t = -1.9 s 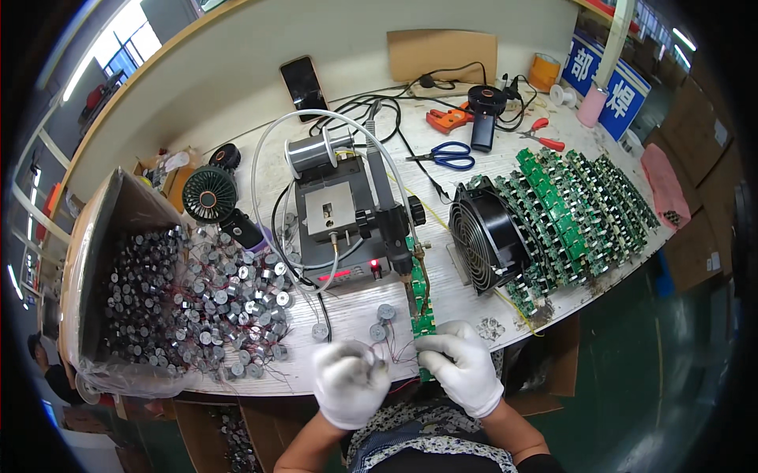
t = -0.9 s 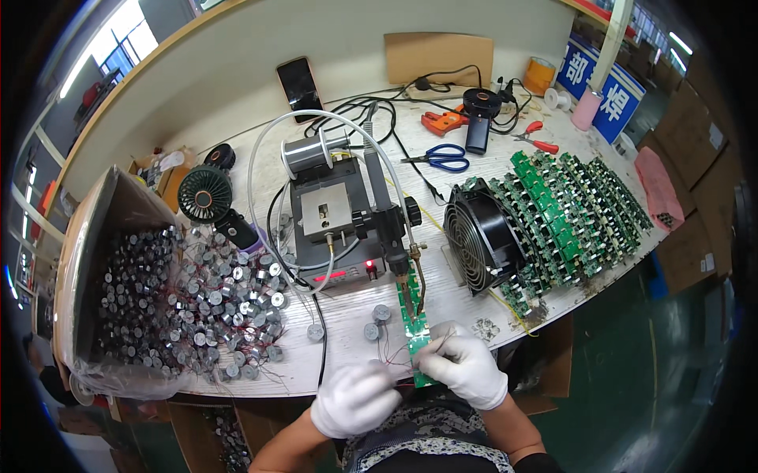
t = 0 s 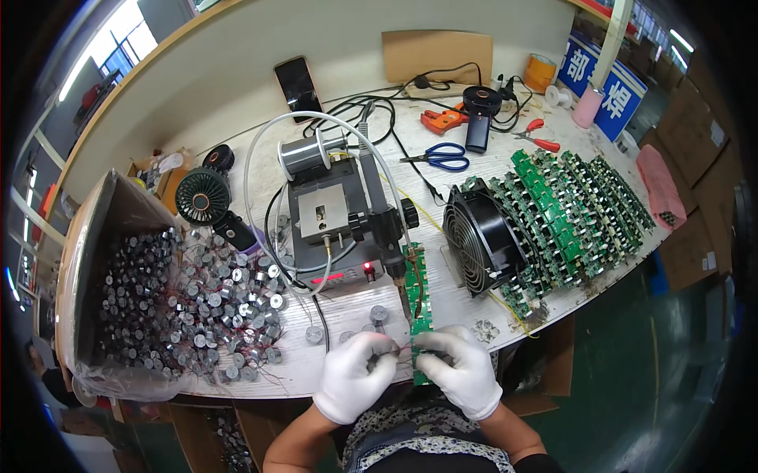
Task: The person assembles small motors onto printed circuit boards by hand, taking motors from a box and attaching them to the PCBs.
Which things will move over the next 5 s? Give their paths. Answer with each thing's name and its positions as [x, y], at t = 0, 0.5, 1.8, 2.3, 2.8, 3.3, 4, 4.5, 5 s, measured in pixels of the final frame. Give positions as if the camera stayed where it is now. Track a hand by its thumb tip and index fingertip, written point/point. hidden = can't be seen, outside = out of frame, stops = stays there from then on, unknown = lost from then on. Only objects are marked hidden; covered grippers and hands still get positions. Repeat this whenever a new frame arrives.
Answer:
long green circuit board strip: [420, 313] [418, 312] [420, 300] [423, 297] [421, 298] [419, 299] stops
left hand: [393, 356]/[390, 347] [397, 350]/[390, 345] [397, 329]/[391, 328] stops
right hand: [418, 364]/[418, 345] [421, 363]/[421, 336] [416, 355]/[433, 308] [414, 356]/[433, 307] [416, 353]/[435, 308] [417, 354]/[432, 306] stops

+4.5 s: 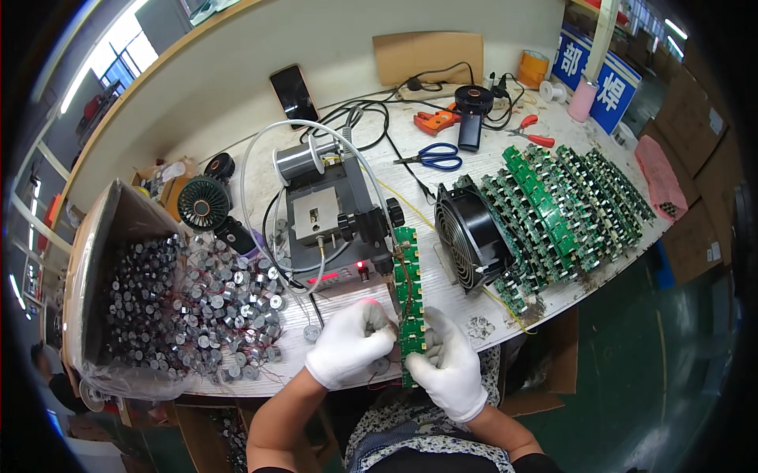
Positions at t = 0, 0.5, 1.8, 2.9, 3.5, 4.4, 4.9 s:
long green circuit board strip: [411, 305] [414, 302] [411, 307] [409, 309] [414, 310] [411, 327] [402, 335]
left hand: [391, 330]/[384, 329] [394, 327]/[387, 328] [391, 328]/[389, 329] [391, 329]/[387, 332] [394, 329]/[390, 331] [332, 341]/[318, 330] [396, 378]/[390, 369]
right hand: [411, 357]/[425, 310] [411, 355]/[424, 308] [411, 356]/[422, 309] [409, 358]/[423, 312] [408, 356]/[425, 301] [417, 363]/[408, 348] [405, 367]/[401, 353]

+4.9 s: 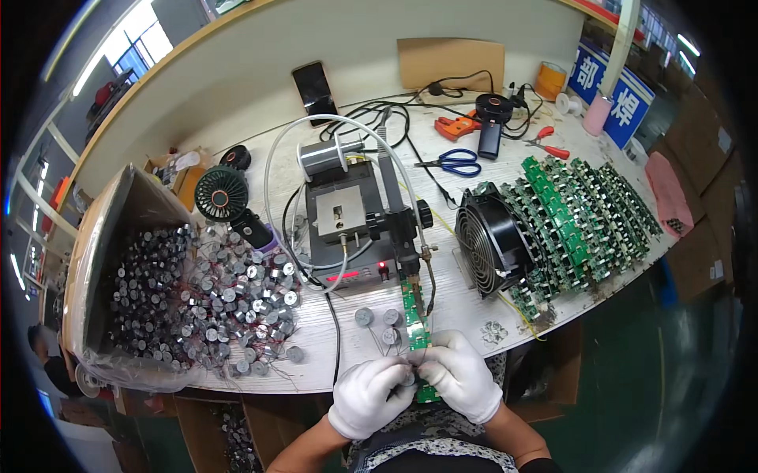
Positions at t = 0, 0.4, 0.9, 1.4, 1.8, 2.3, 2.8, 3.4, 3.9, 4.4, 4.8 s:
long green circuit board strip: [418, 337] [425, 334] [427, 331] [430, 329] [429, 329] [429, 329] [428, 333] [429, 326] [430, 318] stops
left hand: [410, 380]/[405, 370] [374, 369]/[379, 361] [405, 364]/[408, 353] [406, 353]/[402, 344] [406, 353]/[402, 346] [405, 352]/[402, 346] [407, 347]/[403, 348] [409, 335]/[405, 340] [409, 326]/[407, 331] stops
right hand: [420, 369]/[416, 355] [424, 368]/[423, 359] [424, 363]/[424, 354] [429, 364]/[431, 335] [428, 366]/[428, 339] [426, 366]/[424, 339] [426, 373]/[441, 327] [426, 365]/[442, 317] [427, 359]/[446, 307] stops

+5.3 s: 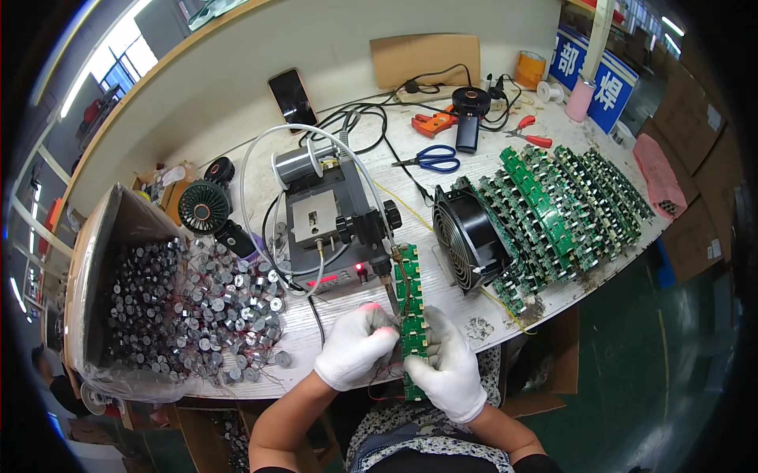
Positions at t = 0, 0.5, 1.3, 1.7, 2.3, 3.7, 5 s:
long green circuit board strip: [412, 322] [413, 324] [412, 323] [412, 325] [412, 324] [420, 335] [422, 341]
left hand: [393, 331]/[389, 340] [394, 332]/[389, 336] [392, 329]/[393, 331] [392, 330]/[391, 335] [390, 328]/[390, 331] [402, 342]/[401, 343] [303, 336]/[302, 330]
right hand: [413, 360]/[430, 310] [409, 362]/[423, 312] [409, 361]/[423, 312] [409, 360]/[423, 311] [408, 361]/[423, 312] [422, 358]/[432, 308] [428, 354]/[432, 313]

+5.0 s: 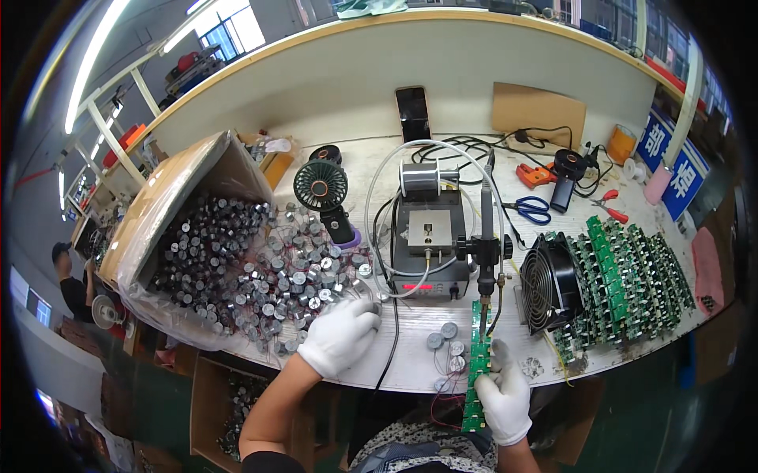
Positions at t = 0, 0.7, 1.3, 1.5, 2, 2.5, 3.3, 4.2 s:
left hand: [373, 332]/[374, 326] [387, 317]/[377, 306] [448, 399]/[447, 383] [444, 404]/[449, 391] [414, 368]/[424, 352] [451, 379]/[452, 370] [448, 369]/[444, 361] [451, 367]/[444, 363]
right hand: [481, 379]/[495, 344] [479, 383]/[476, 365] [459, 392]/[462, 377] [459, 392]/[463, 378] [461, 387]/[465, 380] [465, 385]/[471, 368] stops

